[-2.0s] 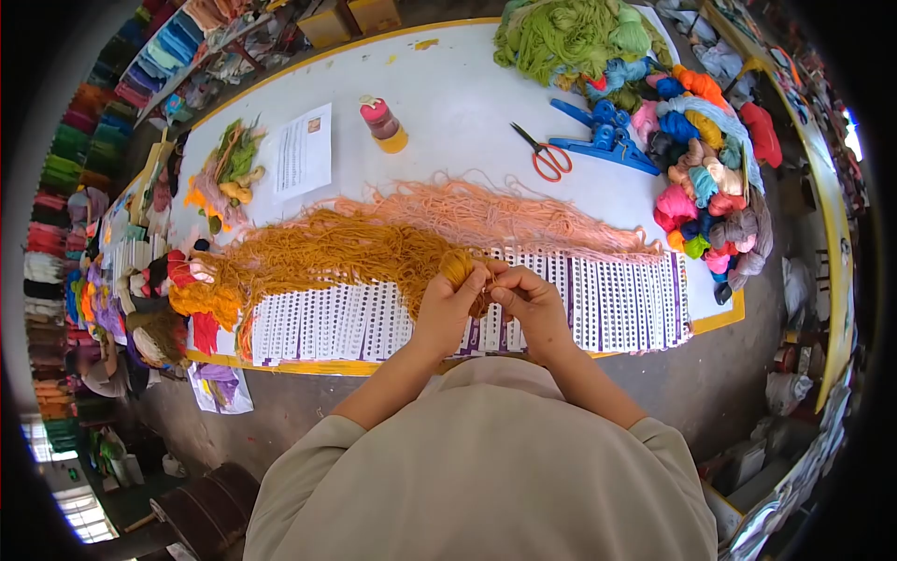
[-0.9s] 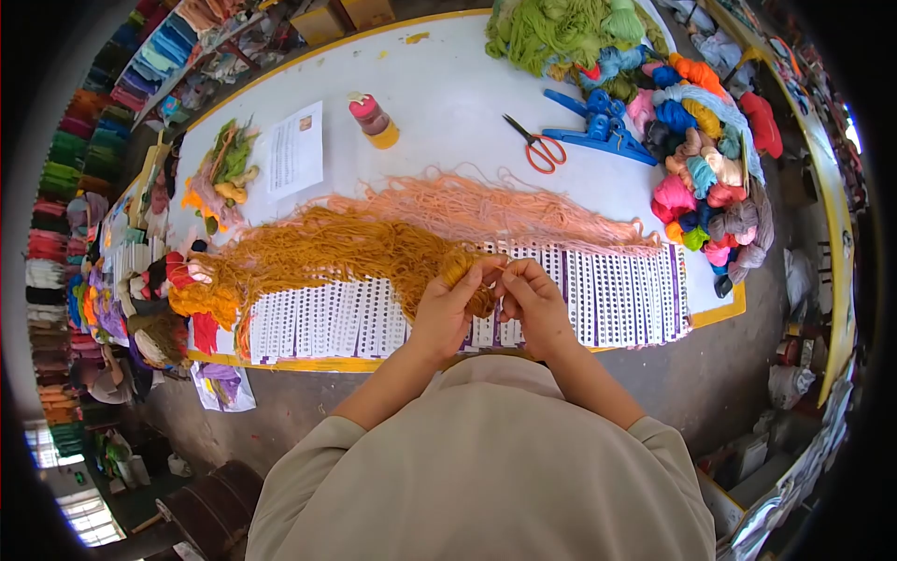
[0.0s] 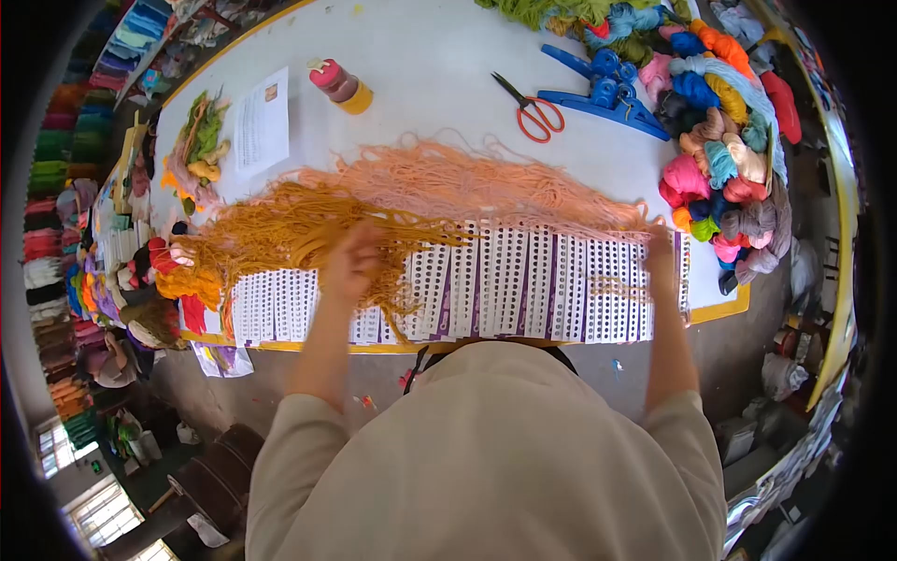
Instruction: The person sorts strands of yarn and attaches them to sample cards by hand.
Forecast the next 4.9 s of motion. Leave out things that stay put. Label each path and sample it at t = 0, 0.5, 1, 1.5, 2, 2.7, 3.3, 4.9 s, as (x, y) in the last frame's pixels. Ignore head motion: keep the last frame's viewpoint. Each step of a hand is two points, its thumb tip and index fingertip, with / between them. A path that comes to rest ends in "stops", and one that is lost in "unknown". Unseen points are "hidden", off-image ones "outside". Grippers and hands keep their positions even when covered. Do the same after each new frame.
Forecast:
mustard yellow yarn bundle: (381, 259) (405, 242) (401, 231) (397, 237) (382, 235) (410, 252) (374, 311) (367, 266)
mustard yellow yarn strand: (619, 289) (600, 260) (583, 252) (558, 249) (461, 230) hidden hidden hidden
left hand: (355, 232)/(363, 231) (486, 242)/(485, 254) (467, 224)/(471, 226) (495, 246)/(495, 255) (369, 204)/(374, 211) (453, 241)/(484, 236) (424, 311)/(454, 301) (257, 267)/(261, 267)
right hand: (653, 249)/(652, 241) (498, 240)/(501, 236) (497, 243)/(502, 239) (495, 238)/(493, 234) (493, 251)/(501, 238) (473, 265)/(473, 258) (479, 316)/(473, 315) (714, 252)/(713, 251)

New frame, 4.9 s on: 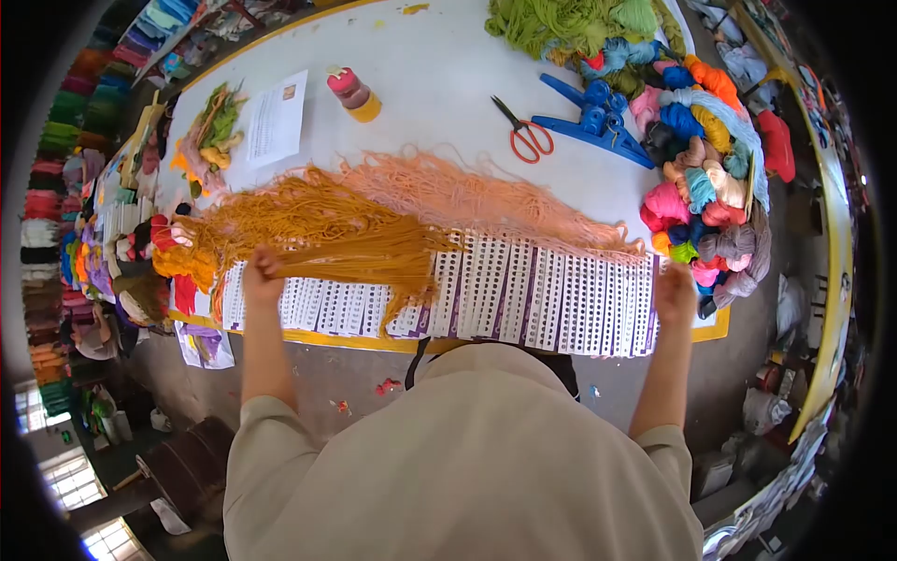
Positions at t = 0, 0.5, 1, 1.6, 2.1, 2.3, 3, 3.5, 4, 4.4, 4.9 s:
mustard yellow yarn bundle: (357, 259) (389, 238) (403, 229) (409, 221) (403, 219) (392, 219) (384, 212) (399, 237) (402, 232) (399, 237) (395, 240)
mustard yellow yarn strand: hidden (606, 279) (573, 258) (564, 255) (459, 224) (441, 219) (444, 225) hidden hidden hidden hidden
left hand: (256, 246)/(260, 246) (454, 229)/(456, 234) (483, 240)/(482, 244) (477, 227)/(482, 229) (413, 199)/(413, 212) (375, 182)/(382, 195) (422, 224)/(421, 231) (471, 252)/(465, 264) (437, 214)/(467, 212) (451, 235)/(472, 234) (434, 228)/(462, 228)
right hand: (687, 268)/(686, 267) (552, 238)/(552, 236) (493, 241)/(495, 232) (491, 242)/(493, 229) (493, 232)/(495, 232) (492, 232)/(496, 234) (496, 233)/(497, 236) (498, 238)/(503, 226) (458, 241)/(457, 235) (469, 248)/(466, 245) (477, 242)/(473, 241)

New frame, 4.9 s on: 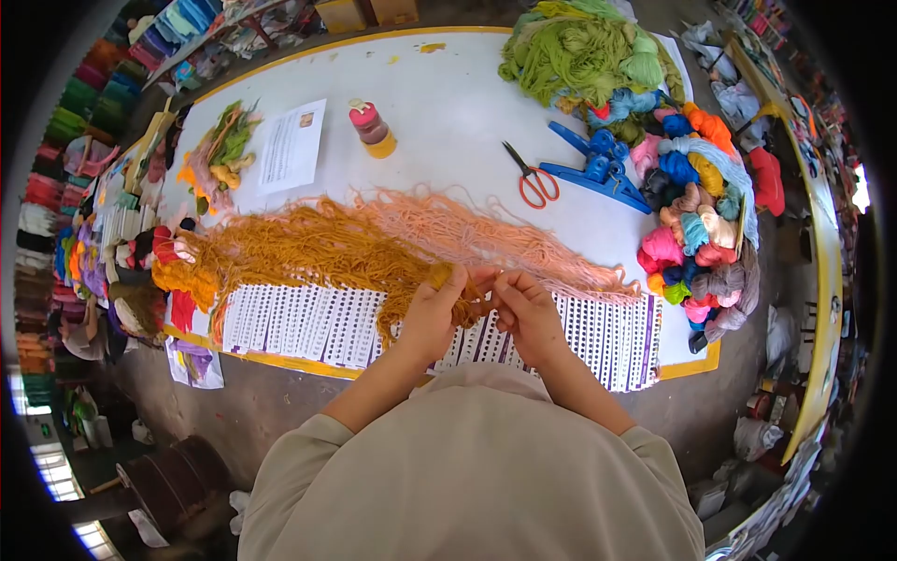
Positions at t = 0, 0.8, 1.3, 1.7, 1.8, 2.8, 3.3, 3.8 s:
mustard yellow yarn bundle: (425, 280) (436, 279) (430, 269) (385, 272) (370, 276) (412, 270) stops
mustard yellow yarn strand: hidden hidden hidden (579, 294) (619, 315) (577, 307) (570, 301) (556, 300)
left hand: (463, 271)/(487, 272) (485, 282)/(496, 276) (466, 261)/(481, 260) (271, 250)/(271, 250) (243, 258)/(243, 260) (486, 286)/(485, 294) (469, 280)/(474, 284) (460, 281)/(461, 285)
right hand: (502, 286)/(497, 285) (502, 287)/(500, 286) (494, 290)/(486, 293) (681, 288)/(676, 292) (703, 304)/(698, 308) (494, 288)/(498, 285) (492, 291)/(496, 287) (489, 299)/(495, 287)

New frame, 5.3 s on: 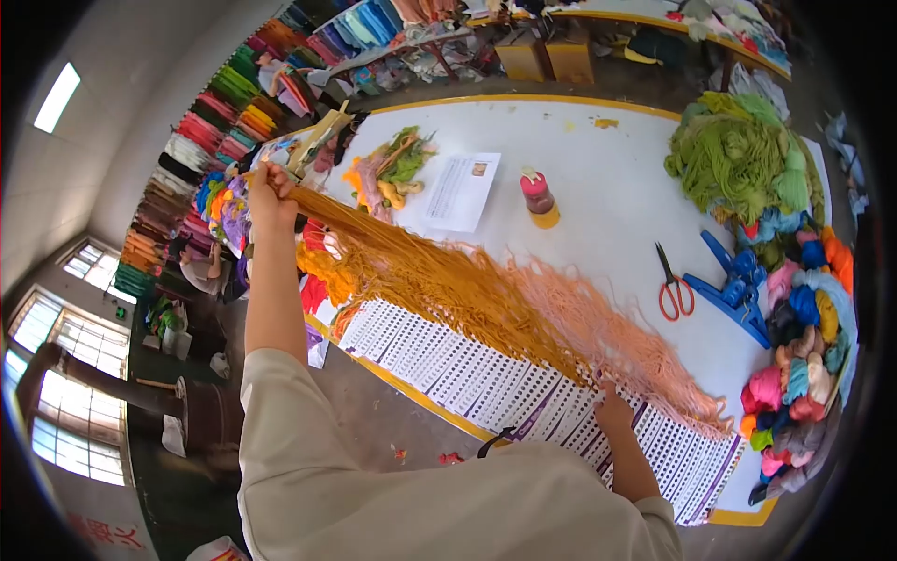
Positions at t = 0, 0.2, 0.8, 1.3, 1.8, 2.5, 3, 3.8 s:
mustard yellow yarn bundle: (385, 241) (301, 208) (486, 337) (515, 369) (549, 385) (282, 182) (479, 364) (644, 495)
left hand: (260, 162)/(270, 166) (218, 154)/(231, 151) (496, 314)/(514, 327) (493, 300)/(515, 295) (537, 360)/(541, 366) (173, 111)/(176, 120) (470, 321)/(525, 313) (665, 492)/(687, 476)
right hand: (598, 405)/(605, 389) (597, 407)/(605, 389) (562, 364)/(560, 348) (642, 389)/(636, 387) (793, 369)/(794, 351) (592, 445)/(599, 429) (589, 412)/(594, 396) (661, 504)/(662, 497)

